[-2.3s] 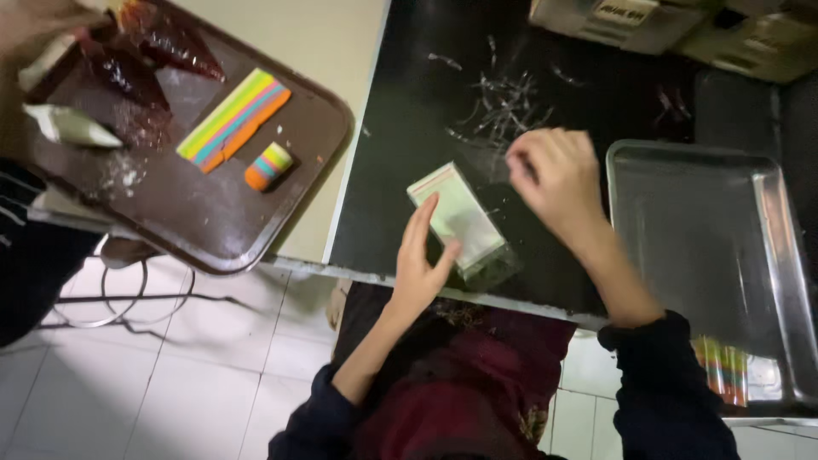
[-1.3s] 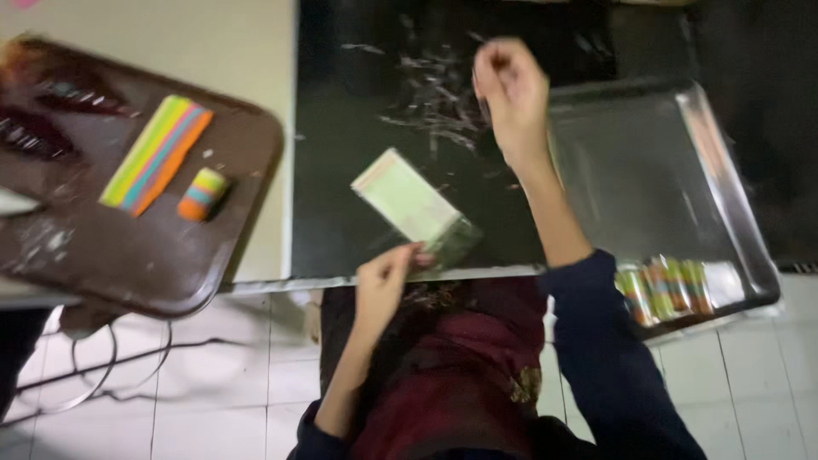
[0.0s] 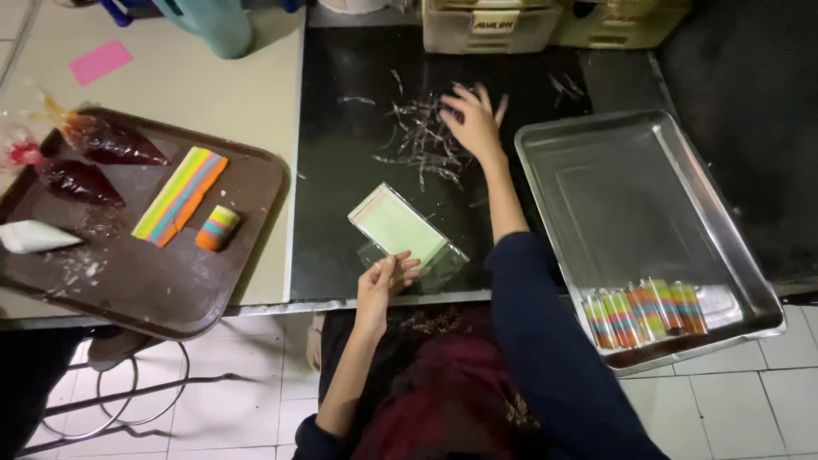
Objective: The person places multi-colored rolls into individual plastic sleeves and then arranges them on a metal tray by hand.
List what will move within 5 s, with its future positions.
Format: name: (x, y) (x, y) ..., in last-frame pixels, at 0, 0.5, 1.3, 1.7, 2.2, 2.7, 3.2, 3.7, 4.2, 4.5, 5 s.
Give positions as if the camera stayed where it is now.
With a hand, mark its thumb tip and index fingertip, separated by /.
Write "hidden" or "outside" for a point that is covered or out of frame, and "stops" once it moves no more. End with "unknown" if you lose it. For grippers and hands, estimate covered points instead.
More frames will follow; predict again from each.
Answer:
rainbow cake roll: (217, 229) (217, 229) (222, 224) (252, 214) (415, 242) (413, 245) (428, 238) (410, 250) stops
left hand: (393, 261)/(410, 258) (402, 222)/(401, 209) (234, 227)/(217, 207) (237, 210)/(254, 202) (406, 232)/(406, 211) (395, 234)/(394, 221) (376, 243)/(375, 219) (411, 290)/(396, 265) (406, 269)/(400, 268) stops
right hand: (459, 123)/(445, 110) (504, 129)/(496, 121) (496, 242)/(488, 238) (486, 244)/(477, 239) (420, 243)/(419, 226) (417, 257)/(425, 225) (434, 241)/(432, 221) (420, 258)/(403, 245) (419, 265)/(403, 250) (424, 279)/(401, 244) (416, 262)/(405, 246)

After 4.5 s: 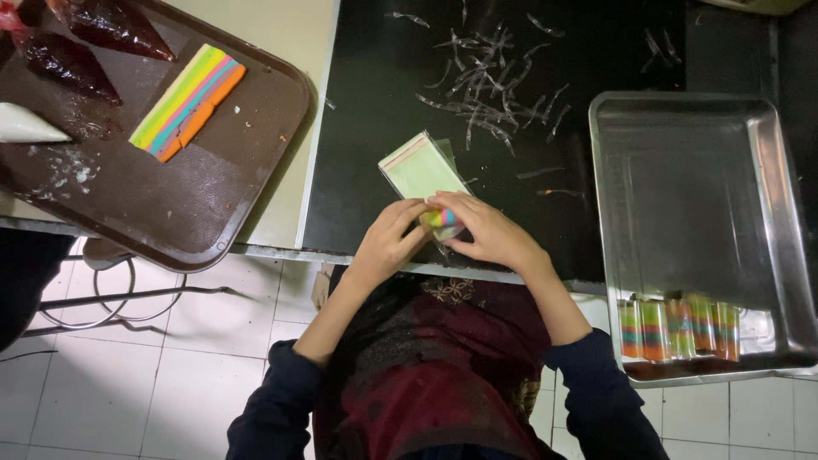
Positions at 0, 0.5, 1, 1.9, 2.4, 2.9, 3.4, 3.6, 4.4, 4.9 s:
rainbow cake roll: (442, 218) (443, 218) (447, 213) (446, 208) (441, 198) (444, 194) (441, 185) (440, 181) (437, 187) (436, 179)
clear plastic sleeve: (440, 220) (440, 220) (443, 216) (444, 211) (440, 198) (441, 194) (440, 185) (439, 181) (436, 186) (435, 178)
left hand: (434, 229)/(428, 228) (439, 234)/(433, 231) (434, 231)/(426, 230) (428, 218)/(425, 214) (426, 195)/(428, 192) (440, 210)/(447, 195) (433, 196)/(439, 171) (432, 197)/(439, 171) (429, 201)/(425, 179) (428, 187)/(427, 169)
right hand: (449, 244)/(432, 201) (443, 224)/(434, 204) (439, 226)/(434, 204) (448, 215)/(436, 199) (444, 192)/(435, 189) (441, 183)/(435, 183) (442, 203)/(438, 169) (442, 197)/(441, 164) (443, 200)/(440, 175) (448, 190)/(441, 168)

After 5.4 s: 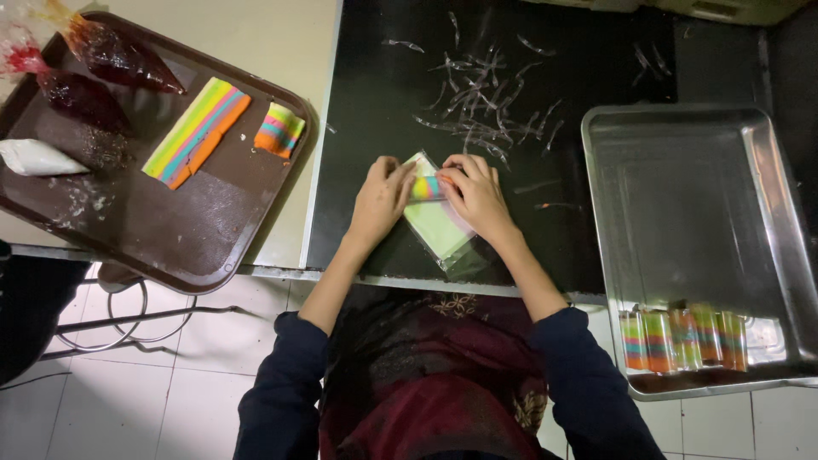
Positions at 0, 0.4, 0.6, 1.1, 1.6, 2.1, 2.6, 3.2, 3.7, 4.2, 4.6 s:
rainbow cake roll: (429, 188) (429, 176) (423, 173) (511, 201) (812, 316) (773, 346) (737, 356) (733, 353) (745, 346) stops
clear plastic sleeve: (429, 187) (429, 174) (423, 173) (511, 201) (812, 316) (773, 346) (737, 356) (733, 353) (745, 346) stops
left hand: (412, 179)/(413, 172) (408, 160)/(398, 165) (401, 151)/(395, 154) (385, 148)/(387, 145) (385, 155)/(384, 156) (385, 157)/(383, 157) (386, 158)/(385, 157) (390, 161)/(388, 160) stops
right hand: (444, 186)/(439, 176) (439, 163)/(434, 157) (423, 194)/(416, 164) (507, 209)/(505, 181) (774, 311)/(806, 297) (800, 307)/(776, 296) (708, 299)/(683, 306) (724, 300)/(697, 314) (777, 311)/(756, 304) (734, 287)/(725, 272) (707, 281)/(700, 279)

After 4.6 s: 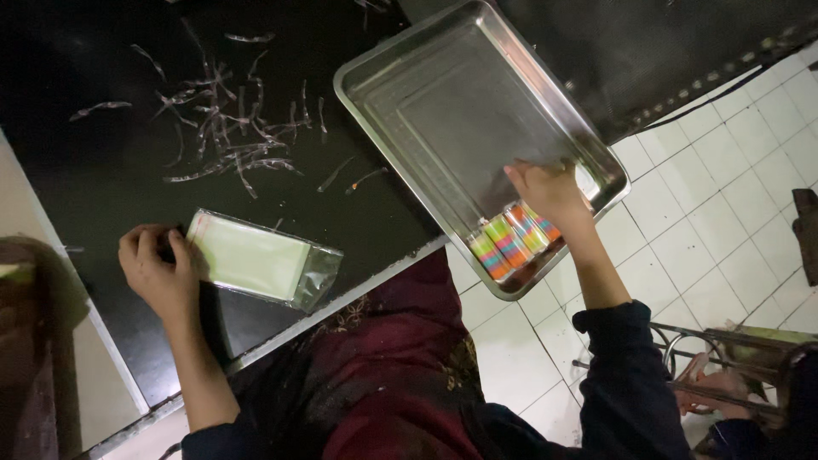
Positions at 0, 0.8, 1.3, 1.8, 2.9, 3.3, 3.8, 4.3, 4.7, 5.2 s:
left hand: (171, 237)/(171, 232) (172, 235)/(172, 233) (174, 231)/(170, 227) (175, 230)/(171, 225) (319, 452)/(328, 425) outside (228, 290)/(218, 270) (205, 272)/(186, 252) (207, 274)/(185, 253) (197, 276)/(182, 263)
right hand: (510, 168)/(511, 166) (542, 139)/(533, 135) (711, 114)/(692, 102) (737, 125)/(724, 127) (375, 400)/(349, 394) (426, 376)/(405, 371) (314, 282)/(300, 271) (283, 278)/(268, 252) (283, 275)/(261, 251) (331, 274)/(326, 270)

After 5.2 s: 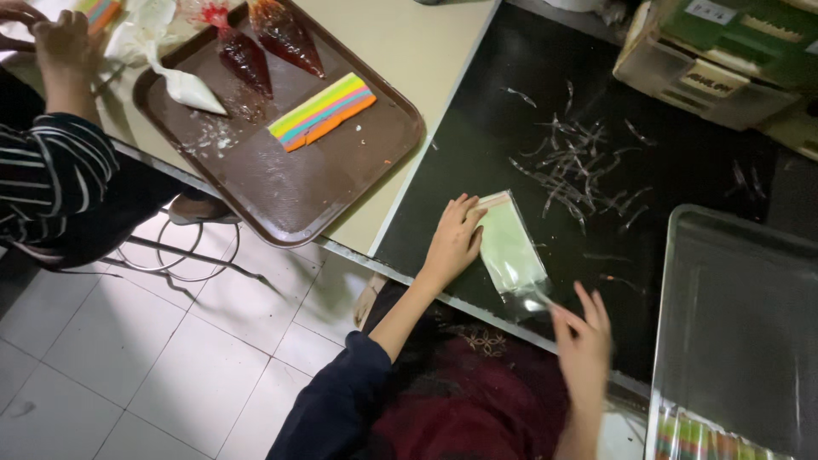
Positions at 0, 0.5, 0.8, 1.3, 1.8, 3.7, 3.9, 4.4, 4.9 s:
clear plastic sleeve: (514, 253) (510, 244) (506, 245) (503, 254) (505, 250) (530, 251) (528, 258) (531, 248) (531, 248)
left hand: (482, 225)/(485, 210) (480, 236)/(491, 217) (500, 289)/(506, 266) (504, 291)/(514, 268) (503, 288)/(510, 270) (500, 283)/(506, 254) (500, 283)/(505, 256) (512, 274)/(520, 253) (488, 221)/(496, 209)
right hand: (555, 312)/(548, 305) (520, 290)/(529, 282) (511, 278)/(514, 268) (496, 233)/(492, 210) (491, 245)/(490, 237) (721, 205)/(706, 201) (711, 168)/(710, 148) (792, 245)/(775, 227) (633, 309)/(625, 292)

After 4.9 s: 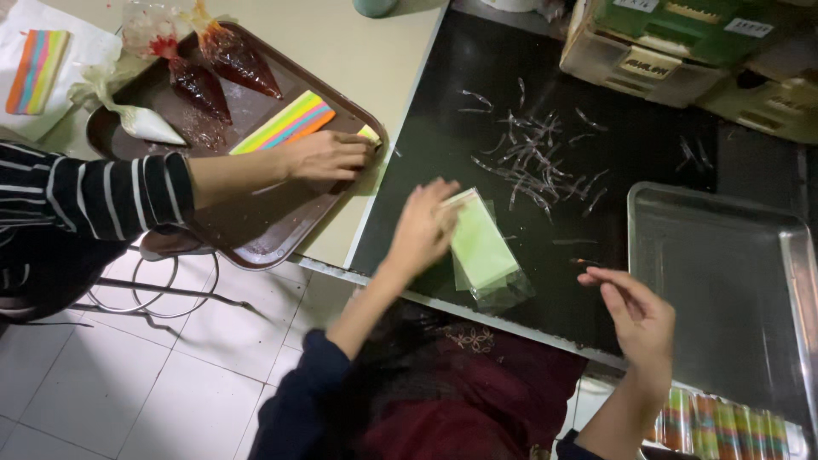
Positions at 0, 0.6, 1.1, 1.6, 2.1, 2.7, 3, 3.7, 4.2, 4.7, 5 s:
rainbow cake roll: (366, 138) (363, 139) (359, 141) (457, 236) (478, 255) (477, 253) (482, 250) (496, 259) (487, 266) (478, 312) (491, 264)
left hand: (458, 219)/(464, 207) (369, 155)/(356, 141) (361, 137)/(363, 142) (460, 224)/(457, 221) (432, 254)/(465, 254) (434, 257)/(463, 259) (441, 238)/(478, 241) (489, 262)/(487, 248) (486, 271)/(475, 248) (472, 331)/(467, 290) (478, 284)/(478, 251)
right hand: (602, 288)/(592, 273) (609, 315)/(596, 302) (606, 320)/(592, 307) (487, 250)/(500, 227) (460, 269)/(470, 242) (461, 268)/(467, 243) (473, 259)/(472, 240) (511, 253)/(508, 232) (477, 289)/(493, 261) (477, 333)/(482, 301) (488, 283)/(490, 254)

